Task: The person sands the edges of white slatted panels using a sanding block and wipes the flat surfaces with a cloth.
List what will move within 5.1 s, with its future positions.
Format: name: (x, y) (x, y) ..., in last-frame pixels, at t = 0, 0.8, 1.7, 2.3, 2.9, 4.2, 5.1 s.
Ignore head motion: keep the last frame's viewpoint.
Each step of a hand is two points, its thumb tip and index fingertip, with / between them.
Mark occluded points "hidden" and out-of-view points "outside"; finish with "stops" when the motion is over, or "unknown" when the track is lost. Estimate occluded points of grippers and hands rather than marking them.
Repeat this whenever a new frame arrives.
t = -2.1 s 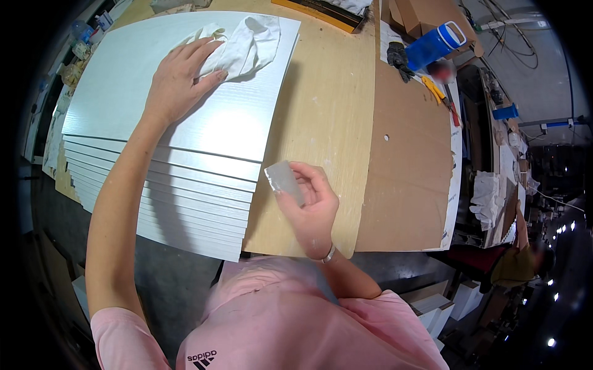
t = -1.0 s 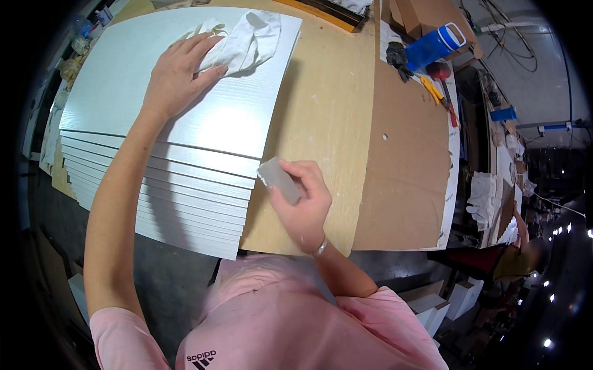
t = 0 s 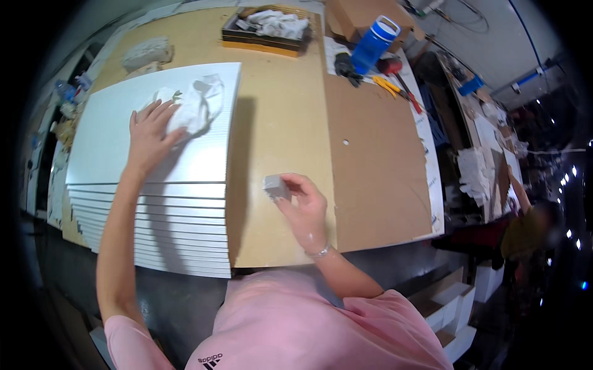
white cloth: (193, 105) (158, 125) (151, 117) (156, 113) (160, 112) (161, 112) (156, 115)
light gray sanding block: (276, 187) (146, 271) (105, 247) (94, 233) (96, 248) (92, 248) (81, 225)
dark gray sanding sponge: hidden hidden (80, 224) (91, 215) (79, 178) stops
left hand: (176, 131)/(172, 106) (153, 281)/(138, 264) (110, 251)/(100, 247) (92, 235)/(94, 231) (98, 252)/(91, 248) (96, 253)/(88, 249) (85, 231)/(77, 226)
right hand: (275, 199)/(281, 177) (179, 181)/(167, 150) (161, 117)/(164, 98) (167, 115)/(168, 96) (171, 114)/(172, 95) (171, 113)/(174, 95) (168, 118)/(168, 100)

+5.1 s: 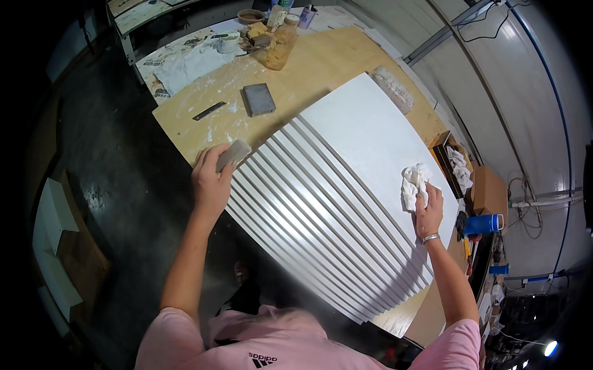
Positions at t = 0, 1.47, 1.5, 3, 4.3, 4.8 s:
white cloth: (416, 186) (401, 169) stops
light gray sanding block: (233, 155) (270, 132) (266, 133) (266, 127) (304, 106) (318, 100)
left hand: (230, 165)/(226, 149) (256, 136)/(266, 121) (256, 137)/(266, 122) (254, 131)/(271, 116) (295, 109)/(309, 98) (309, 104)/(322, 93)
right hand: (418, 196)/(425, 184) (400, 176)/(411, 169) (400, 176)/(411, 169) (404, 178)/(415, 171) (402, 178)/(413, 172) (399, 179)/(411, 172)

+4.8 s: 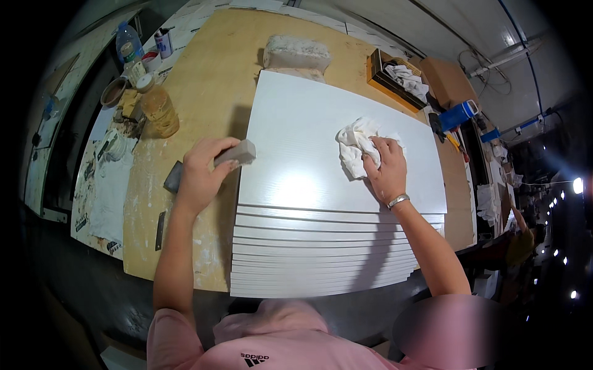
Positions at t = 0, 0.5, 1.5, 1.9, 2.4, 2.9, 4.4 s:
light gray sanding block: (236, 154) (256, 62) (224, 205) (217, 223) (261, 224) (214, 210) (218, 243)
left hand: (231, 164)/(234, 143) (252, 66)/(254, 56) (215, 214)/(223, 194) (211, 232)/(215, 213) (251, 234)/(259, 216) (205, 221)/(210, 205) (215, 248)/(214, 231)

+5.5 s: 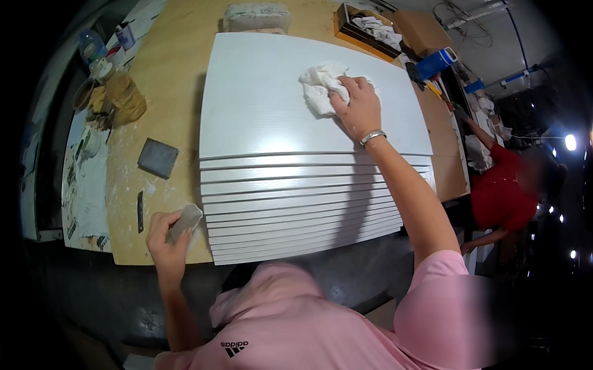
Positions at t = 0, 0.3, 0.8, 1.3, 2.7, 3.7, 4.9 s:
white cloth: (326, 89) (328, 90) (330, 88) (313, 87) (386, 185) (402, 153) hidden
light gray sanding block: (185, 223) (193, 225) (175, 236) (97, 203) hidden hidden hidden
left hand: (185, 230)/(181, 212) (194, 235)/(187, 217) (175, 243)/(165, 227) (100, 197)/(95, 190) (355, 218)/(382, 182) (384, 172)/(405, 150) (435, 250)/(452, 247)
right hand: (333, 95)/(340, 81) (335, 95)/(340, 82) (337, 95)/(342, 81) (318, 94)/(324, 81) (388, 194)/(371, 190) (379, 268)/(374, 268) (337, 314)/(333, 313)

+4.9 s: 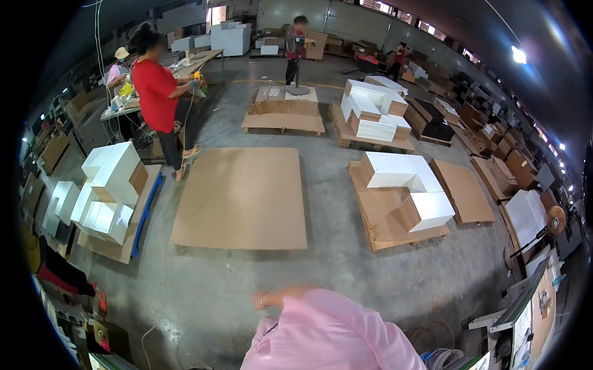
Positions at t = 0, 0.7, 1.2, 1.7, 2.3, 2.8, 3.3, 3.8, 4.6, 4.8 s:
right hand: (258, 307)/(259, 304) (204, 353)/(206, 352) unknown

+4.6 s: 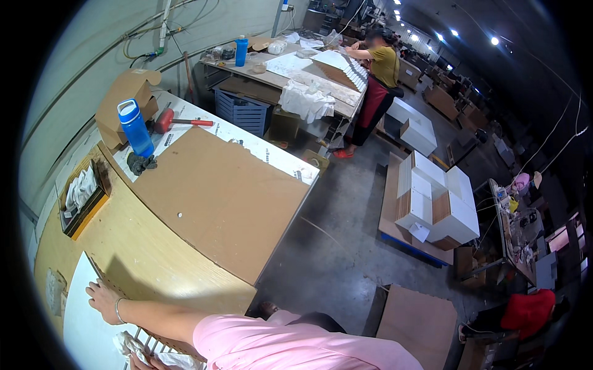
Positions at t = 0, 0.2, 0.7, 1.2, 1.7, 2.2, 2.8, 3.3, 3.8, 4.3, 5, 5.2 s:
white cloth: (148, 352) (149, 356) outside (184, 367) (172, 368) outside (159, 367) outside outside outside outside outside
left hand: (147, 355)/(131, 350) (150, 358)/(131, 354) outside/(149, 369) (191, 351)/(180, 337) (168, 358)/(158, 346) (153, 364)/(140, 358) (164, 354)/(154, 344) outside outside outside outside outside
right hand: (106, 310)/(99, 302) (105, 313)/(98, 306) (108, 307)/(103, 301) (107, 305)/(100, 297) (109, 304)/(101, 296) (108, 303)/(100, 295) (105, 306)/(99, 300) (104, 304)/(98, 298) (103, 301)/(99, 296) stops

